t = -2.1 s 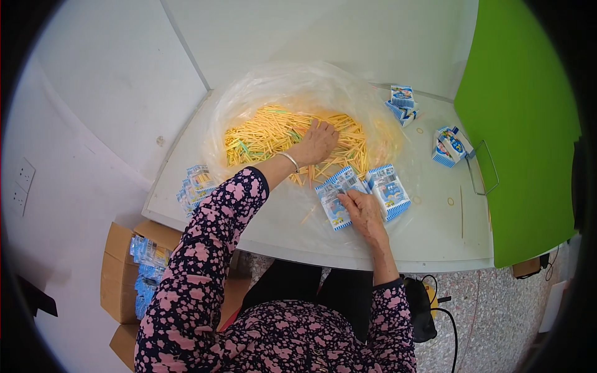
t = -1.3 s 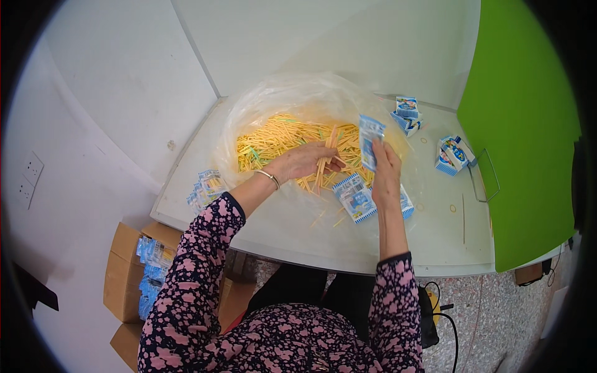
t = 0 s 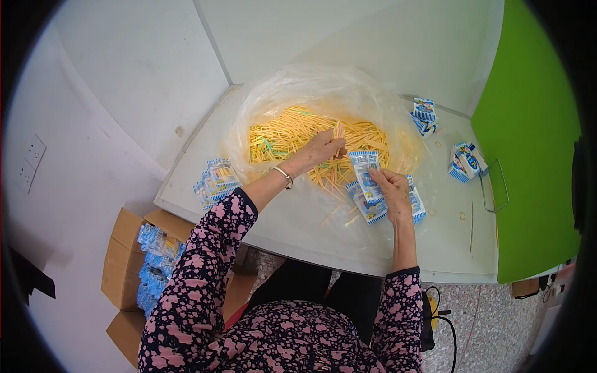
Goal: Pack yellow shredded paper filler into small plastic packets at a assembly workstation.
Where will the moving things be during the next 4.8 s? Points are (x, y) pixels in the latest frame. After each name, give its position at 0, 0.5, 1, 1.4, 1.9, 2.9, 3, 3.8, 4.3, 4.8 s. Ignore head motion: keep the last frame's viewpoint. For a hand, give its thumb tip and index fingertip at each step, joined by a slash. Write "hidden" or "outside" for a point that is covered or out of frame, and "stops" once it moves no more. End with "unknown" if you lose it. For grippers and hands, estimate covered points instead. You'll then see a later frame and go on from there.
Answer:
blue and white plastic packet: (368, 175) (359, 185) (361, 193) (358, 195) (359, 196) (355, 191) (354, 191) (354, 196) (379, 179) (371, 184)
bunch of yellow sticks: (338, 138) (342, 130) (341, 139) (341, 142) (348, 157) (354, 195) (354, 196) (352, 202) (378, 186) (370, 191)
left hand: (346, 141)/(344, 149) (350, 123)/(355, 133) (350, 133)/(358, 144) (349, 136)/(358, 147) (355, 157)/(366, 162) (363, 178)/(367, 163) (365, 181)/(370, 164) (363, 188)/(368, 169) (337, 178)/(339, 173) (335, 169)/(340, 162)
right hand: (372, 170)/(369, 180) (365, 180)/(366, 194) (365, 186)/(371, 198) (364, 191)/(366, 199) (363, 192)/(363, 199) (357, 194)/(353, 193) (357, 194)/(351, 193) (352, 201)/(346, 206) (375, 186)/(371, 184) (370, 190)/(364, 191)

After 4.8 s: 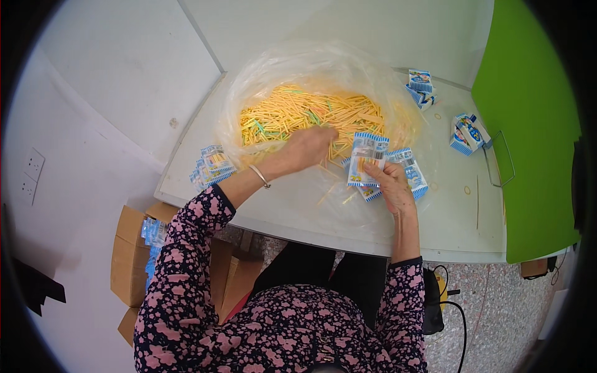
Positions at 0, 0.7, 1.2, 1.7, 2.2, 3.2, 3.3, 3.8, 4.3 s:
blue and white plastic packet: (368, 159) (352, 173) (226, 133) (221, 143) (217, 152) stops
blue and white plastic packet: (364, 177) (364, 177) (364, 177) (360, 167) (364, 162) (357, 175) (356, 173) (355, 173) (361, 168)
bunch of yellow sticks: (367, 166) (351, 177) (227, 137) hidden hidden hidden hidden hidden hidden
left hand: (329, 146)/(333, 139) (355, 154)/(356, 148) (215, 124)/(217, 126) (230, 124)/(223, 111) (363, 158)/(361, 148) (356, 149)/(353, 147) (351, 130)/(347, 126) (347, 117)/(343, 110) (336, 112)/(331, 113)
right hand: (366, 165)/(361, 166) (351, 177)/(345, 181) (371, 171)/(385, 159) (376, 163)/(382, 157) (373, 160)/(374, 161) (362, 170)/(365, 180) (361, 171)/(365, 181) (359, 170)/(363, 182) (364, 163)/(363, 172)

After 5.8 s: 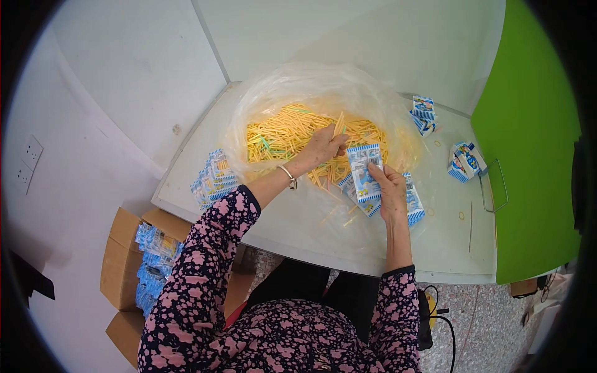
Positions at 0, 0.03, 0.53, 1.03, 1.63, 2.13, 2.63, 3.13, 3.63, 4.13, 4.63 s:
blue and white plastic packet: (366, 173) (365, 172) (354, 181) (354, 187) (352, 184) (355, 179) (358, 174) (359, 180) (208, 152) (220, 167) (221, 171)
bunch of yellow sticks: (338, 129) (338, 128) (337, 125) (343, 135) (343, 146) (354, 181) (357, 179) (358, 184) (210, 155) (221, 169) (223, 172)
left hand: (347, 138)/(340, 142) (346, 135)/(340, 141) (343, 111)/(354, 126) (353, 131)/(363, 147) (354, 149)/(360, 160) (363, 145)/(365, 150) (368, 162)/(372, 147) (368, 171)/(371, 156) (210, 140)/(209, 135) (208, 158)/(199, 156) (205, 165)/(216, 173)
right hand: (372, 166)/(368, 170) (371, 166)/(368, 171) (361, 176)/(354, 177) (358, 181)/(352, 185) (358, 179)/(351, 181) (361, 173)/(354, 172) (357, 179)/(352, 176) (353, 188)/(348, 187) (313, 173)/(311, 166) (226, 182)/(225, 167) (233, 191)/(228, 177)

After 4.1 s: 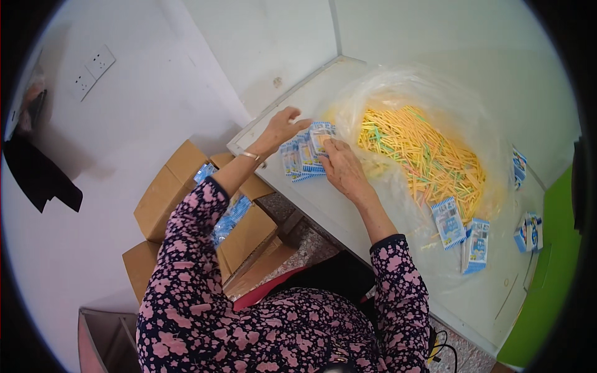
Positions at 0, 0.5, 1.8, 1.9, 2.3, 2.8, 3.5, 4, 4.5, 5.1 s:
blue and white plastic packet: (323, 139) (319, 143) (320, 164) (322, 167) (327, 178) (325, 169) (223, 197) hidden hidden hidden
stack of filled blue packets: (306, 154) (307, 155) (307, 164) (310, 166) (314, 170) (311, 159) (181, 197) (209, 190) (260, 209) (260, 209)
left hand: (310, 125)/(298, 118) (305, 130)/(311, 142) (316, 169)/(301, 143) (318, 171)/(303, 143) (325, 184)/(306, 138) (332, 170)/(308, 136) (226, 200)/(210, 184) (244, 203)/(240, 199) (237, 202)/(217, 179) (411, 197)/(420, 174)
right hand: (325, 157)/(327, 141) (326, 168)/(326, 152) (318, 163)/(322, 148) (317, 165)/(324, 149) (318, 170)/(338, 143) (324, 161)/(338, 141) (337, 162)/(347, 139) (362, 182)/(377, 147) (453, 224)/(466, 220) (451, 221)/(450, 218)

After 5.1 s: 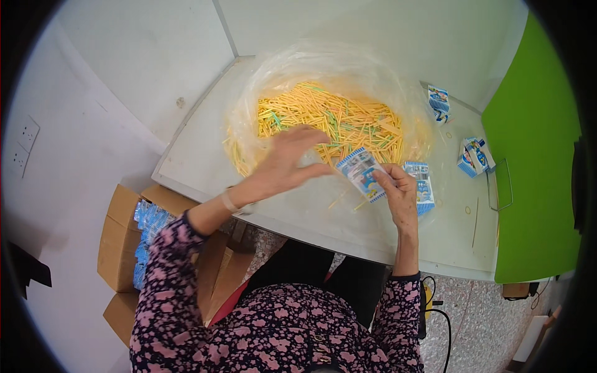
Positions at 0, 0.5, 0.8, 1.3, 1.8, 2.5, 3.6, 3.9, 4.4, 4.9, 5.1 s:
blue and white plastic packet: (364, 174) (359, 186) (403, 166) (406, 166) (405, 165) (395, 148) (372, 169) (373, 171) (365, 178) (365, 175) (364, 172)
bunch of yellow sticks: hidden hidden hidden hidden hidden (366, 130) (356, 113) (364, 125) (350, 122) (356, 140) (363, 173)
left hand: (322, 166)/(323, 141) (355, 166)/(352, 160) (367, 136)/(360, 134) (351, 154)/(352, 133) (355, 141)/(352, 133) (377, 137)/(377, 139) (355, 94)/(364, 105) (370, 115)/(376, 128) (352, 104)/(365, 116) (360, 131)/(367, 143) (360, 131)/(369, 137)
right hand: (378, 175)/(376, 172) (365, 182)/(363, 184) (405, 169)/(398, 175) (412, 168)/(405, 176) (410, 167)/(405, 179) (391, 153)/(383, 143) (380, 171)/(373, 171) (381, 172)/(374, 170) (374, 178)/(367, 180) (375, 175)/(368, 175) (375, 175)/(369, 173)

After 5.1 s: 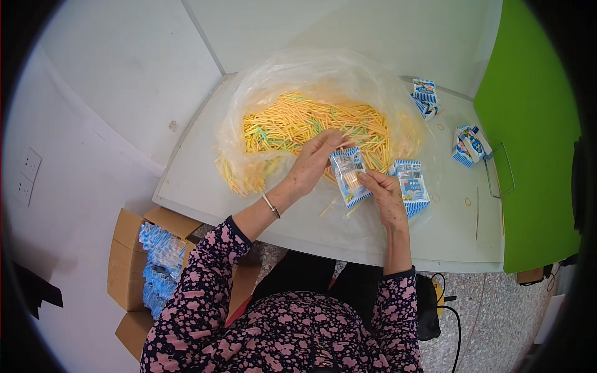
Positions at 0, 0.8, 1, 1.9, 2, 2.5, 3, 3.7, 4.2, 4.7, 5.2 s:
blue and white plastic packet: (351, 176) (377, 170) (372, 169) (355, 180) (355, 183) (364, 177) (366, 173) (365, 174) (355, 182) (352, 187) (304, 192)
bunch of yellow sticks: (350, 177) (376, 176) (371, 175) (355, 183) (354, 186) (363, 182) (365, 178) (364, 179) (353, 187) (352, 192) (304, 197)
a few yellow sticks: hidden hidden hidden hidden hidden hidden hidden (336, 150) (361, 142) hidden hidden
left hand: (339, 136)/(351, 141) (343, 145)/(348, 139) (330, 169)/(336, 165) (362, 150)/(363, 150) (363, 149)/(363, 153) (347, 140)/(349, 145) (328, 160)/(330, 158) (335, 146)/(335, 145) (359, 146)/(363, 131) (362, 173)/(360, 170) (324, 174)/(329, 156)
right hand: (361, 177)/(356, 176) (372, 170)/(366, 167) (373, 167)/(367, 167) (354, 184)/(349, 178) (353, 185)/(348, 179) (363, 177)/(358, 173) (370, 171)/(365, 172) (367, 174)/(363, 170) (358, 182)/(351, 181) (356, 186)/(350, 183) (413, 182)/(423, 181)

